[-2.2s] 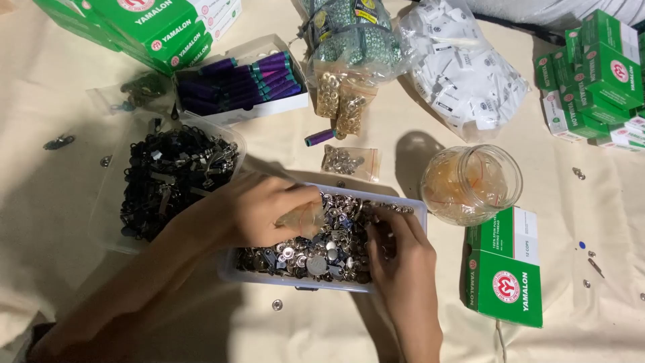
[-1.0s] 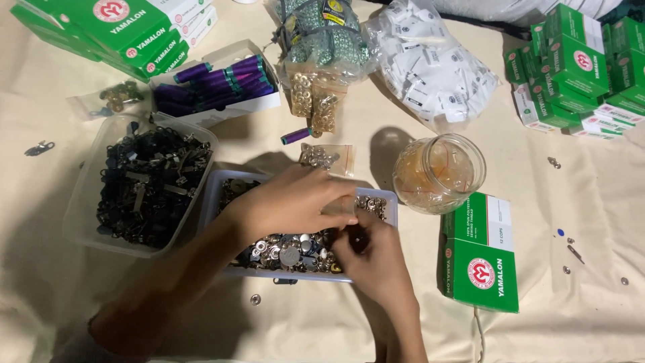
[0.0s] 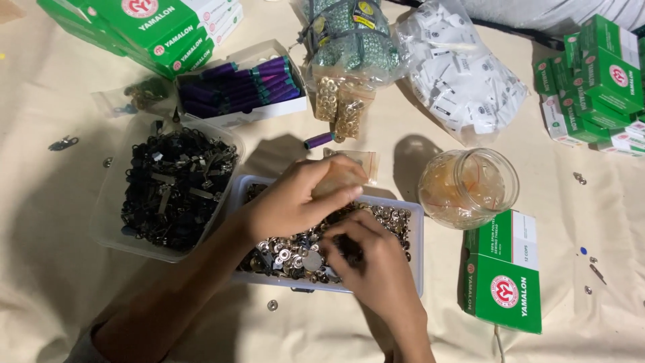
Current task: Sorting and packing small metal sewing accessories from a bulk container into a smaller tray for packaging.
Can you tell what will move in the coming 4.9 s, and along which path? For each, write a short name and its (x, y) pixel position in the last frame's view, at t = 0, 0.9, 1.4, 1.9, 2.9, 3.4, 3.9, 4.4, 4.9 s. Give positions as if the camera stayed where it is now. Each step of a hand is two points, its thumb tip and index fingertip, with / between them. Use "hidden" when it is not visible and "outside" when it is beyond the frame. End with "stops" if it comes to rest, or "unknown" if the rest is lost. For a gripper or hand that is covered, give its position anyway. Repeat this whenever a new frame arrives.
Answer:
small clear zip bag: (338, 180) (328, 178) (331, 166) (336, 160) (330, 168) (329, 166) (328, 165) (328, 157) (329, 156)
left hand: (358, 193)/(365, 182) (345, 171)/(340, 166) (329, 147)/(355, 140) (341, 158)/(358, 140) (338, 157)/(346, 157) (340, 158)/(346, 158) (337, 156)/(346, 155) stops
right hand: (326, 243)/(325, 239) (344, 236)/(344, 230) (306, 239)/(306, 226) (312, 238)/(304, 229) (317, 241)/(316, 236) (305, 244)/(305, 232) (303, 247)/(304, 239) (340, 229)/(340, 225) (327, 226)/(328, 211)

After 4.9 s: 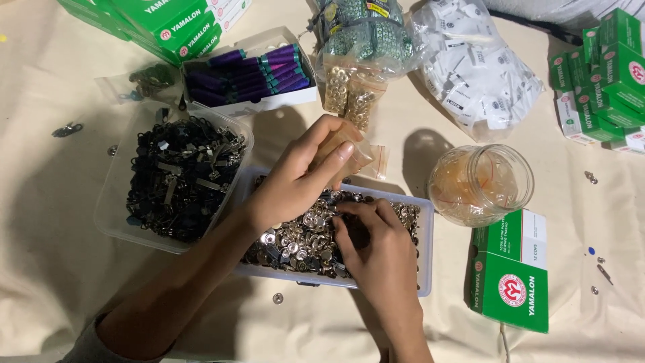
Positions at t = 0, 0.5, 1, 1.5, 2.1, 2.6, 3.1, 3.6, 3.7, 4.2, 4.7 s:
small clear zip bag: (343, 150) (334, 155) (328, 158) (344, 179) (352, 187) (353, 194) (354, 193) (356, 201) (354, 202) (350, 205) (349, 205)
left hand: (348, 148)/(357, 145) (343, 144)/(345, 146) (348, 152)/(342, 159) (368, 192)/(364, 178) (371, 200)/(370, 189) (371, 216)/(371, 197) (372, 205)/(382, 192) (377, 218)/(387, 199) (377, 223)/(389, 200) (369, 220)/(382, 210) (372, 220)/(386, 210)
right hand: (337, 222)/(337, 207) (336, 224)/(336, 213) (375, 232)/(372, 222) (409, 255)/(405, 245) (408, 244)/(433, 232) (405, 222)/(405, 216) (394, 209)/(396, 202) (385, 208)/(383, 204) (378, 213)/(374, 211) (366, 224)/(358, 207) (380, 219)/(376, 203)

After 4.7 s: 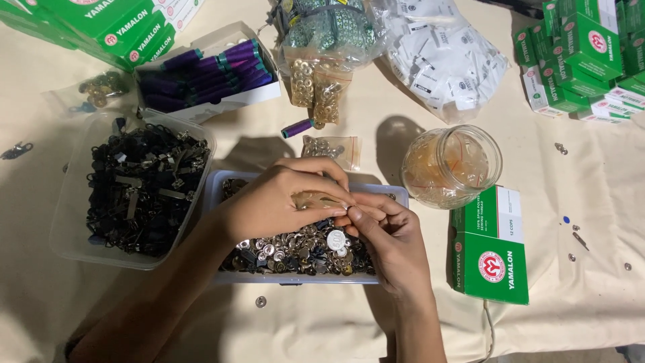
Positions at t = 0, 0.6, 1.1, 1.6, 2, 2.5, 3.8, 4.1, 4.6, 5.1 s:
small clear zip bag: (319, 201) (320, 207) (319, 207) (317, 199) (323, 206) (322, 208) (307, 152) stops
left hand: (341, 214)/(353, 203) (340, 216)/(356, 206) (342, 221)/(348, 213) (345, 212)/(351, 199) (345, 221)/(350, 204) (344, 235)/(348, 209) (322, 165)/(325, 124) (317, 156)/(330, 135) (311, 149)/(323, 131) (315, 154)/(327, 135)
right hand: (352, 212)/(348, 196) (349, 213)/(350, 204) (345, 216)/(346, 206) (362, 204)/(360, 194) (367, 210)/(366, 203) (346, 215)/(339, 202) (334, 220)/(318, 208) (328, 218)/(324, 189) (309, 230)/(315, 202) (337, 212)/(331, 204)

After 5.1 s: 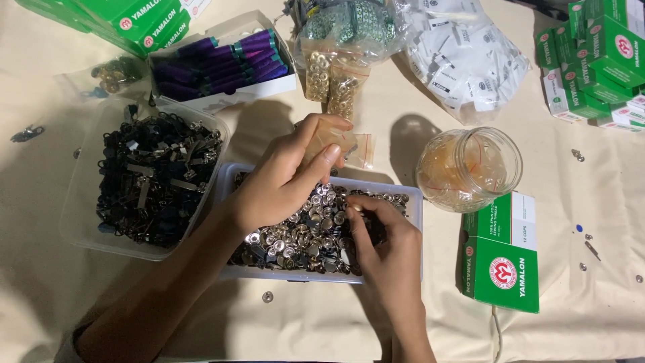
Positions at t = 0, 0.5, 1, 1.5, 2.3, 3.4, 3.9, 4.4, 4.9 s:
small clear zip bag: (328, 144) (326, 147) (328, 144) (329, 148) (334, 151) (320, 146) (317, 137) (302, 125) (322, 137)
left hand: (336, 150)/(349, 131) (336, 154)/(349, 127) (322, 145)/(342, 130) (341, 167)/(353, 119) (329, 145)/(351, 128) (339, 161)/(329, 135) (326, 138)/(340, 127) (304, 127)/(325, 116) (317, 137)/(337, 125)
right hand: (352, 211)/(347, 202) (374, 225)/(357, 202) (377, 216)/(368, 199) (364, 216)/(356, 197) (353, 214)/(345, 202) (312, 243)/(313, 219) (334, 221)/(327, 209) (258, 246)/(255, 229) (334, 245)/(319, 226)

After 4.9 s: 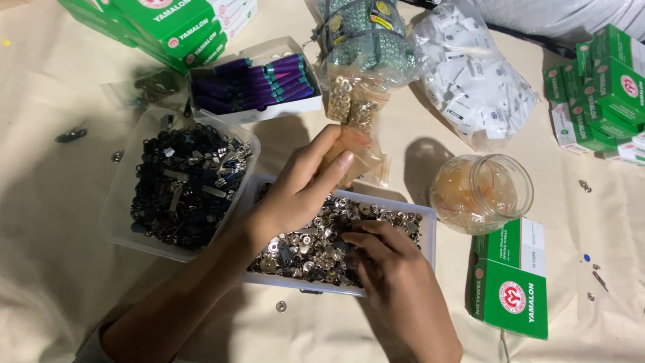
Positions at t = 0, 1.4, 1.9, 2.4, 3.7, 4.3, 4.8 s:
left hand: (351, 156)/(367, 146) (370, 179)/(366, 127) (361, 165)/(356, 133) (351, 156)/(364, 145) (363, 175)/(377, 145) (370, 177)/(378, 147) (370, 182)/(378, 163)
right hand: (356, 257)/(341, 238) (328, 247)/(326, 233) (312, 232)/(308, 218) (383, 244)/(377, 227) (344, 245)/(350, 220) (363, 257)/(348, 245) (379, 250)/(368, 238)

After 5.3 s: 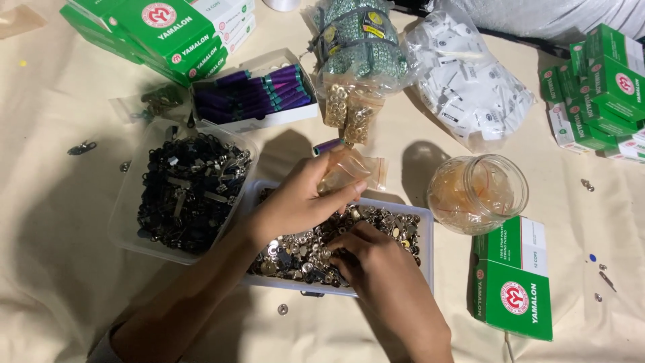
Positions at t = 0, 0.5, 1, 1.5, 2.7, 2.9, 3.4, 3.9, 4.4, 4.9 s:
small clear zip bag: (341, 172) (343, 180) (348, 188) (349, 194) (351, 198) (362, 207) (338, 172) (329, 158) (313, 149) (309, 165)
small silver snap button: hidden (364, 213) (376, 214) (374, 217) (396, 220) (402, 223) hidden hidden hidden hidden
left hand: (364, 186)/(365, 177) (366, 194)/(373, 183) (371, 215)/(377, 192) (369, 216)/(372, 196) (376, 226)/(383, 219) (370, 216)/(362, 232) (334, 150)/(367, 162) (335, 146)/(344, 144) (330, 155)/(330, 134) (329, 153)/(334, 141)
right hand: (330, 259)/(326, 251) (369, 222)/(372, 213) (376, 221)/(380, 214) (369, 221)/(376, 213) (399, 225)/(406, 219) (408, 227)/(409, 224) (386, 225)/(378, 221) (336, 241)/(339, 232) (272, 257)/(272, 235) (350, 253)/(347, 238)

